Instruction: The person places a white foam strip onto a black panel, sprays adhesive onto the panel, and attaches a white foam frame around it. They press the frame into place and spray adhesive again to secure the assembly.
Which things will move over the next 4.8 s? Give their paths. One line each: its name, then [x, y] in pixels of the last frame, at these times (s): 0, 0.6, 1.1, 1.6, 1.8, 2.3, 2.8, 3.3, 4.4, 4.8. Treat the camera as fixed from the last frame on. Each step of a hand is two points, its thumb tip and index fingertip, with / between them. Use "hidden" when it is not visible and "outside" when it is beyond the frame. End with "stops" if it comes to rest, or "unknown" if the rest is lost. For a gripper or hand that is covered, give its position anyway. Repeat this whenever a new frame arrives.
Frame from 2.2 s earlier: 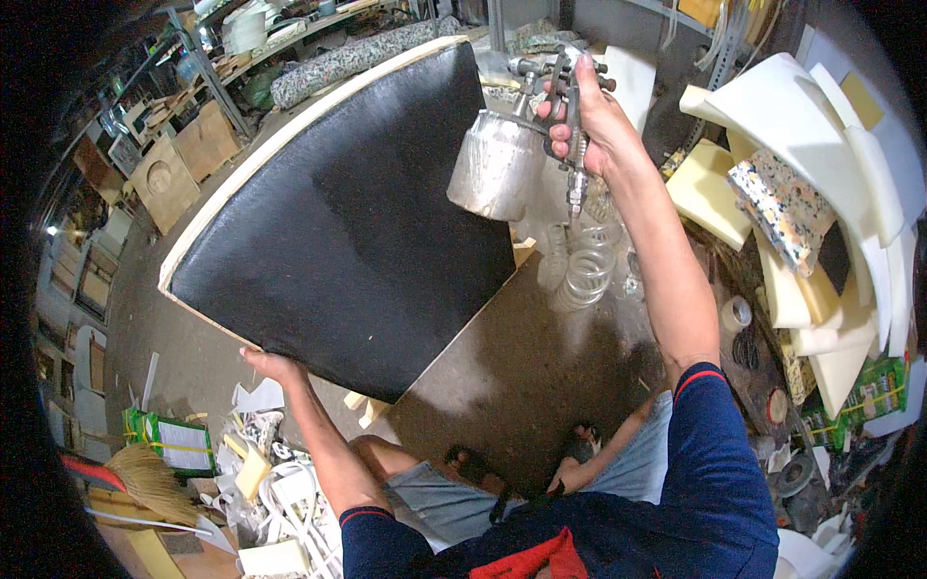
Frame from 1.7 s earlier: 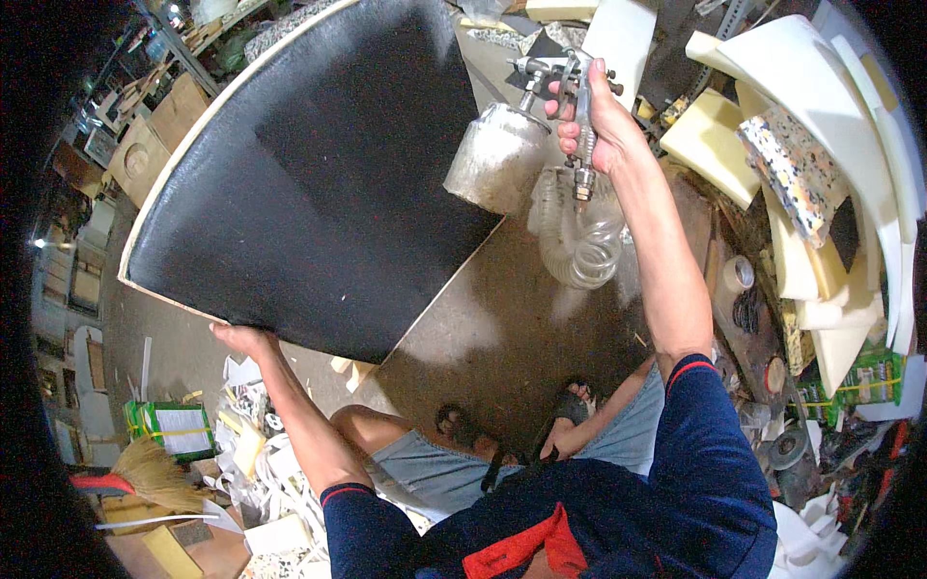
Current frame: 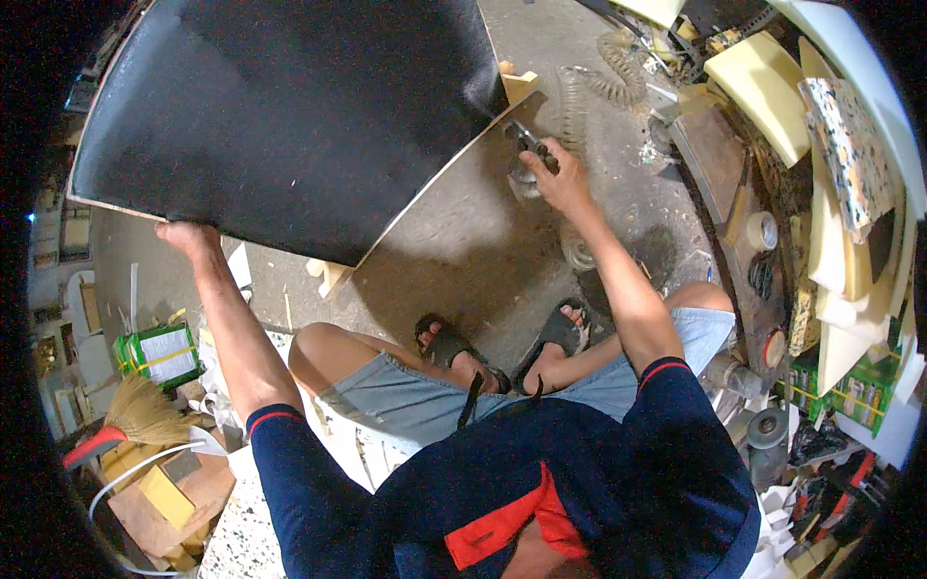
black panel with wooden frame: [297, 113] [295, 96] [296, 88] [293, 82] [296, 80] [289, 70] [289, 68] [290, 75] [293, 81] [296, 81]
metal spray gun with coiled hose: [527, 156] [500, 189] [512, 171] [531, 137] [521, 146] [509, 111] [527, 56] [525, 32] [371, 184] [431, 171]
left hand: [161, 202]/[168, 180] [160, 207]/[177, 174] [163, 217]/[182, 191] [168, 219]/[186, 191] [170, 220]/[188, 192] [172, 224]/[192, 197] [176, 223]/[193, 195] [178, 219]/[204, 202] [184, 212]/[202, 185] [179, 208]/[198, 180]
right hand: [520, 153]/[532, 147] [502, 188]/[510, 181] [520, 169]/[525, 165] [547, 132]/[552, 146] [553, 133]/[552, 154] [551, 91]/[551, 120] [568, 22]/[558, 54] outside/[571, 32] [400, 166]/[419, 180] [454, 165]/[462, 178]

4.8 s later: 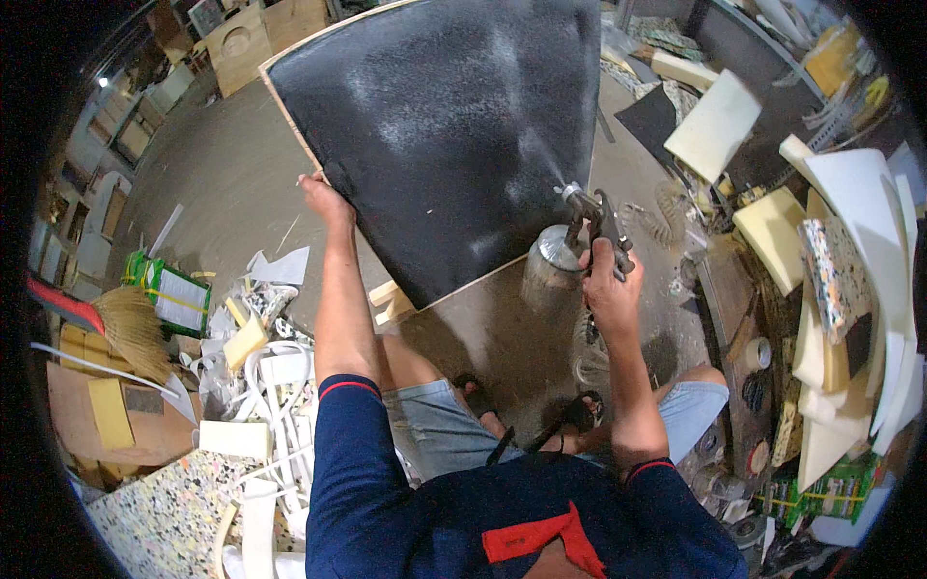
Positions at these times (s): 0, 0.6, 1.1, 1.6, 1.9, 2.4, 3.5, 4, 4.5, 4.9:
black panel with wooden frame: [446, 138] [456, 163] [466, 177] [466, 188] [467, 197] [462, 214] [471, 177] [498, 149] [499, 145] [507, 145]
metal spray gun with coiled hose: [571, 240] [554, 281] [520, 323] [545, 314] [513, 347] [546, 320] [547, 313] [585, 295] [598, 275] [611, 262]
left hand: [300, 177]/[328, 166] [286, 120]/[301, 127] [285, 122]/[300, 128] [285, 122]/[298, 125] [284, 123]/[300, 124] [287, 120]/[298, 125] [284, 124]/[290, 126] [282, 131]/[290, 133] [283, 141]/[294, 140] [286, 147]/[302, 143]
right hand: [591, 240]/[585, 253] [571, 286]/[568, 289] [537, 325]/[533, 317] [554, 325]/[555, 314] [528, 341]/[525, 331] [550, 323]/[556, 313] [550, 311]/[556, 309] [604, 264]/[595, 285] [632, 247]/[612, 257] [657, 236]/[633, 248]

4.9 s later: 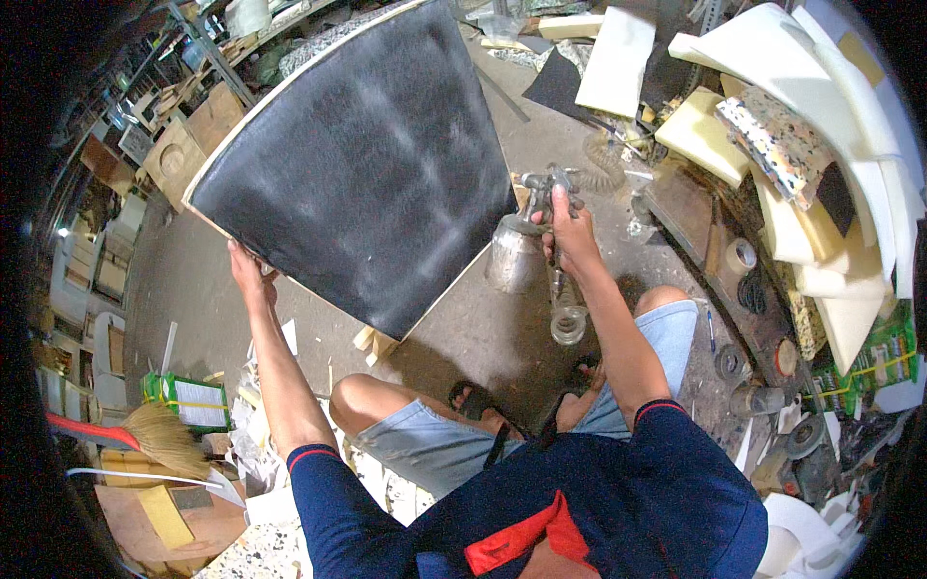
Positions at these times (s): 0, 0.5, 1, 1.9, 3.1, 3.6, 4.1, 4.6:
black panel with wooden frame: [365, 174] [369, 172] [327, 209] [354, 276] stops
metal spray gun with coiled hose: [527, 229] [536, 182] [447, 236] [296, 349] [393, 378] [426, 391] [450, 385] [420, 368]
left hand: [229, 241]/[243, 233] [233, 254]/[249, 252] [255, 261]/[266, 243] [187, 346]/[204, 322] [236, 451]/[247, 434] [246, 449]/[258, 436] [253, 444]/[263, 434] [262, 438]/[271, 429]
right hand: [559, 186]/[544, 208] [568, 147]/[552, 158] [469, 227]/[468, 239] [308, 298]/[305, 324] [403, 340]/[403, 351] [434, 346]/[433, 361] [453, 348]/[453, 362] [451, 321]/[434, 341]

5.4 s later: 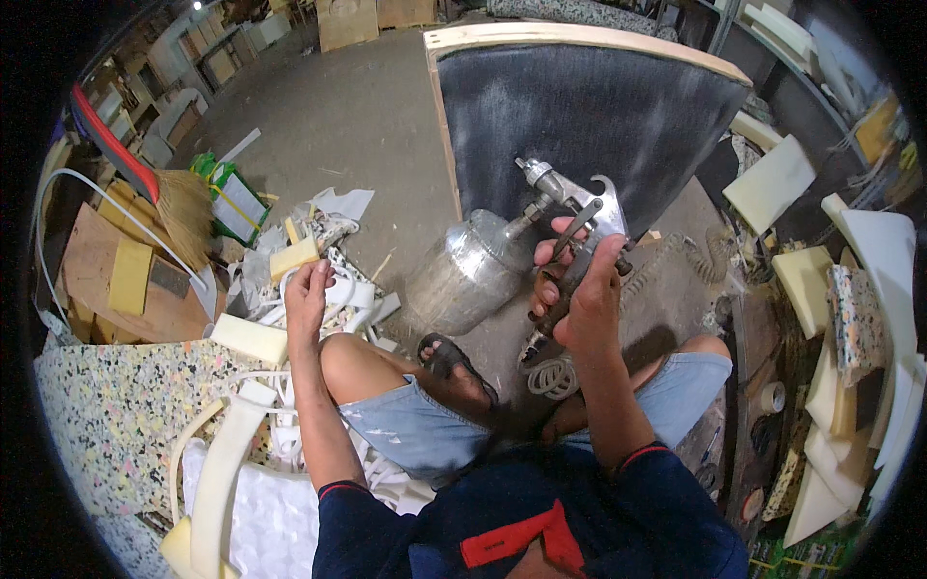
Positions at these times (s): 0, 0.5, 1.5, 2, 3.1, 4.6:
black panel with wooden frame: [579, 130] [579, 130] [579, 130] [579, 130] [579, 130] [604, 146]
metal spray gun with coiled hose: [513, 240] [531, 323] [628, 315] [656, 283] [705, 229] [781, 297]
left hand: [321, 263]/[329, 263] [315, 277]/[322, 278] [381, 238]/[380, 238] [389, 232]/[385, 233] [404, 230]/[394, 225] [398, 93]/[405, 88]
right hand: [620, 236]/[558, 226] [584, 299]/[555, 306] [673, 298]/[649, 302] [707, 286]/[677, 280] [746, 231]/[726, 224] [812, 301]/[792, 300]

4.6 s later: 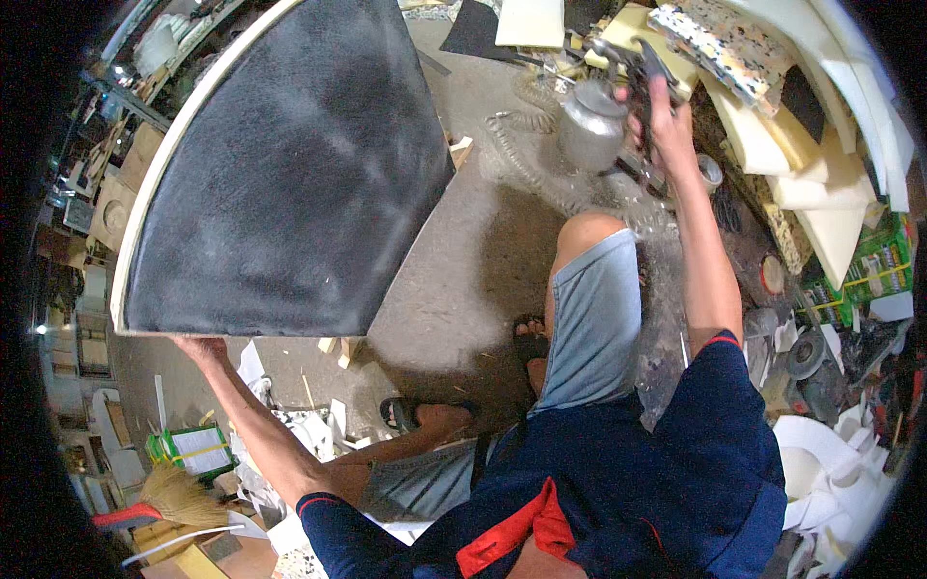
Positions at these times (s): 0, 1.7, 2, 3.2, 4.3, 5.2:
black panel with wooden frame: [290, 185] [360, 285] [359, 276] [338, 250] [353, 237] [371, 231]
metal spray gun with coiled hose: [611, 104] hidden hidden hidden [659, 254] [659, 254]
left hand: [163, 315]/[167, 294] [326, 424]/[326, 398] [347, 421]/[344, 393] [357, 369]/[361, 345] [350, 368]/[389, 356] [343, 352]/[356, 319]
right hand: [651, 78]/[629, 94] [662, 277]/[670, 273] [646, 298]/[653, 298] [443, 164]/[441, 170] [435, 276]/[439, 300] [543, 222]/[508, 241]

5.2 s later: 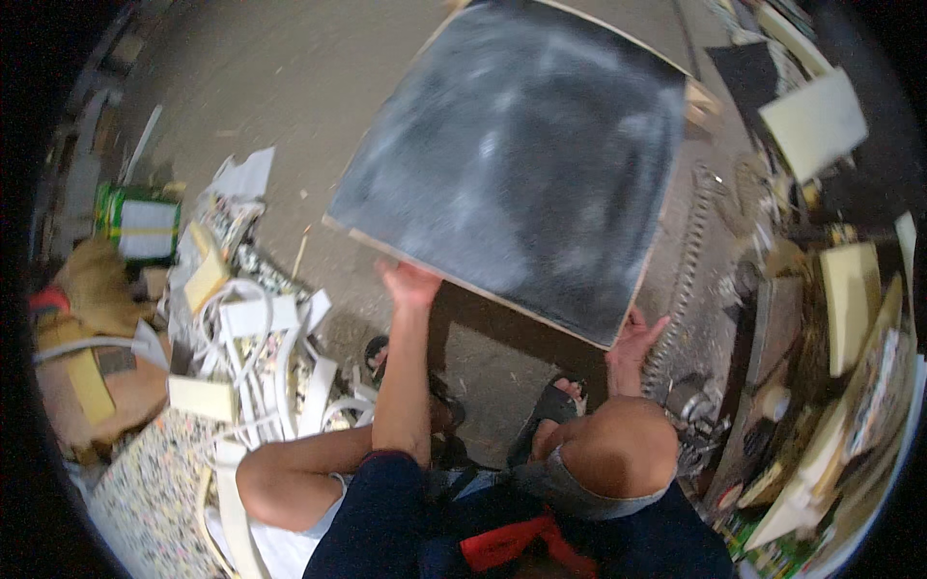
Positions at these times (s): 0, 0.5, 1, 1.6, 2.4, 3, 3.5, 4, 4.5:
black panel with wooden frame: [521, 166] [501, 161] [450, 197] stops
white foam frame: hidden hidden outside outside hidden [233, 574] [235, 494] [224, 489] [200, 537]
left hand: [374, 258]/[415, 229] [408, 292]/[437, 273] [393, 339]/[412, 330] outside unknown
right hand: [668, 320]/[624, 297] [691, 246]/[646, 234] [666, 191]/[659, 195] [381, 147]/[386, 134] [251, 210]/[282, 198] [197, 564]/[195, 527] [212, 447]/[216, 419] [224, 467]/[206, 420] [247, 513]/[211, 453]

